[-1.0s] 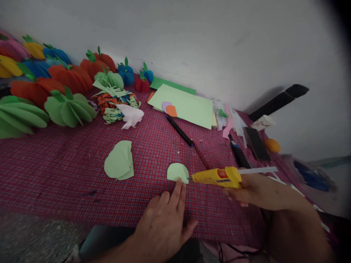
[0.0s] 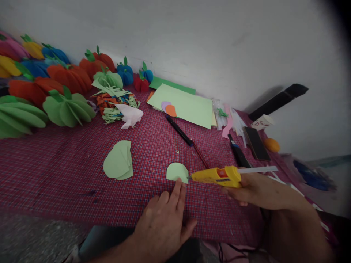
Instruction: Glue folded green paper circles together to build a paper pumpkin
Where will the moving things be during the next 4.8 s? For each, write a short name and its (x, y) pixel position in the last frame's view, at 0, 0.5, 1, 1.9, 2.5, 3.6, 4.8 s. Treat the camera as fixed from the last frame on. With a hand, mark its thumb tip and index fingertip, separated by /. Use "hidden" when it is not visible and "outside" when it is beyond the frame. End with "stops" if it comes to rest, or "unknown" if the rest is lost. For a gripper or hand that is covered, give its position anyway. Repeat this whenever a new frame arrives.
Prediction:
yellow hot glue gun: (221, 176) (222, 181) (221, 176) (213, 166) (215, 168) (222, 181) (219, 174)
right hand: (222, 191)/(232, 199) (224, 195)/(235, 206) (222, 190)/(231, 198) (211, 180)/(215, 185) (214, 182)/(219, 187) (224, 194)/(233, 202) (219, 186)/(231, 197)

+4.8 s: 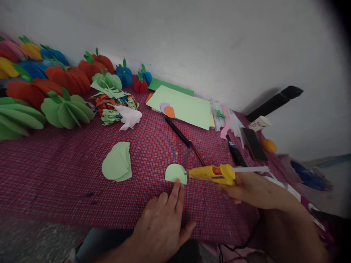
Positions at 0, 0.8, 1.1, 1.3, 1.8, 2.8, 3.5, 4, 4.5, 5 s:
yellow hot glue gun: (217, 175) (206, 166) (200, 168) (198, 171) (204, 173) (220, 162) (223, 161) stops
folded light green paper circle: (115, 161) (115, 161) (115, 161) (115, 161) (115, 161) (117, 163) (136, 184) (181, 179) (184, 167) (180, 172)
left hand: (189, 218)/(184, 187) (189, 219)/(183, 187) (189, 219)/(183, 186) (189, 219)/(183, 187) (189, 220)/(183, 188) (108, 174)/(118, 157) (95, 199)/(116, 192) (173, 171)/(170, 174) (170, 154)/(169, 154) (170, 162)/(166, 159)
right hand: (217, 187)/(229, 197) (203, 178)/(205, 183) (198, 180)/(198, 183) (197, 185)/(195, 186) (203, 193)/(202, 192) (224, 173)/(224, 159) (180, 197)/(164, 201) (186, 176)/(183, 175) (188, 160)/(186, 163) (183, 166)/(181, 168)

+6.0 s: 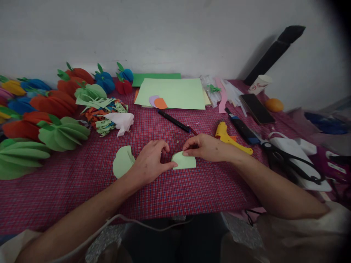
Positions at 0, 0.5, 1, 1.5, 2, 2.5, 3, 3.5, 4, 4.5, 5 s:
left hand: (176, 164)/(168, 153) (175, 164)/(169, 154) (175, 164)/(169, 154) (175, 164)/(169, 154) (175, 164)/(170, 154) (173, 161)/(184, 154) (183, 167)/(188, 162) (175, 174)/(183, 164) (166, 186)/(176, 174) (172, 177)/(182, 165) (176, 179)/(184, 169)
right hand: (185, 154)/(183, 156) (184, 154)/(183, 156) (185, 153)/(183, 156) (185, 155)/(185, 156) (185, 159)/(184, 153) (190, 151)/(190, 148) (201, 159)/(201, 166) (195, 173)/(195, 177) (188, 162)/(182, 161) (192, 160)/(182, 156) (195, 173)/(188, 167)

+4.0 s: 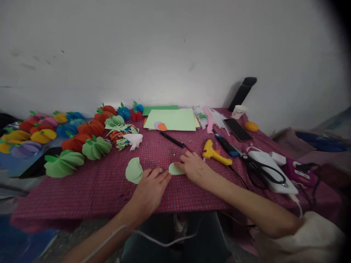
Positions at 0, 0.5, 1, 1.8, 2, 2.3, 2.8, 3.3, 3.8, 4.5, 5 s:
red pencil: (189, 149) (189, 149) (189, 149) (189, 149) (189, 149) (189, 149) (189, 149) (189, 146) (185, 161) (188, 165) (179, 163)
left hand: (164, 184)/(172, 177) (169, 176)/(176, 169) (172, 180)/(179, 174) (169, 181)/(176, 175) (171, 178)/(177, 174) (184, 190)/(179, 169) (184, 196)/(178, 169) (165, 179)/(171, 170) (170, 180)/(176, 172) (172, 182)/(176, 173) (172, 183)/(176, 173)
right hand: (181, 168)/(177, 168) (184, 166)/(177, 163) (187, 176)/(182, 173) (185, 176)/(181, 174) (184, 177)/(181, 176) (185, 179)/(177, 174) (187, 174)/(180, 172) (186, 149)/(188, 144) (186, 170)/(183, 166) (190, 171)/(189, 172) (184, 173)/(182, 170)

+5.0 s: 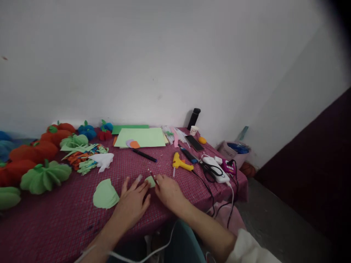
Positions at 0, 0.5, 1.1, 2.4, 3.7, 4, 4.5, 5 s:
red pencil: (153, 177) (157, 177) (158, 179) (159, 186) (150, 192) (165, 187) (157, 186) (155, 185)
left hand: (149, 195)/(152, 185) (149, 195)/(152, 185) (150, 195)/(152, 185) (155, 200)/(155, 182) (148, 182)/(151, 185) (141, 182)/(152, 175) (143, 193)/(151, 188) (143, 194)/(151, 187)
right hand: (159, 184)/(157, 182) (162, 184)/(159, 182) (162, 185)/(159, 181) (160, 190)/(160, 189) (156, 197)/(150, 195) (172, 196)/(165, 191) (165, 194)/(159, 188) (163, 192)/(157, 187)

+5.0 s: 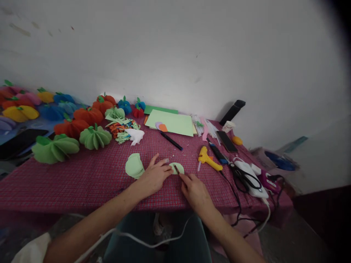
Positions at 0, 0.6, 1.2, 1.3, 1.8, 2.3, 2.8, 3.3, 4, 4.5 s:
red pencil: (178, 172) (174, 171) (174, 178) (171, 179) (172, 179) (176, 175) (184, 171) (189, 171) (186, 169) (190, 172)
left hand: (166, 177)/(175, 173) (155, 163)/(166, 157) (172, 166)/(174, 168) (171, 166)/(174, 168) (171, 166)/(174, 168) (169, 166)/(174, 168) (170, 171)/(175, 171) (170, 177)/(175, 176) (169, 178)/(175, 176) (167, 178)/(175, 176)
right hand: (186, 182)/(180, 175) (180, 180)/(175, 171) (179, 185)/(172, 177) (179, 188)/(172, 181) (182, 189)/(174, 182) (185, 188)/(178, 180) (190, 180)/(185, 171) (194, 179)/(189, 172) (191, 178)/(186, 171) (194, 179)/(190, 173)

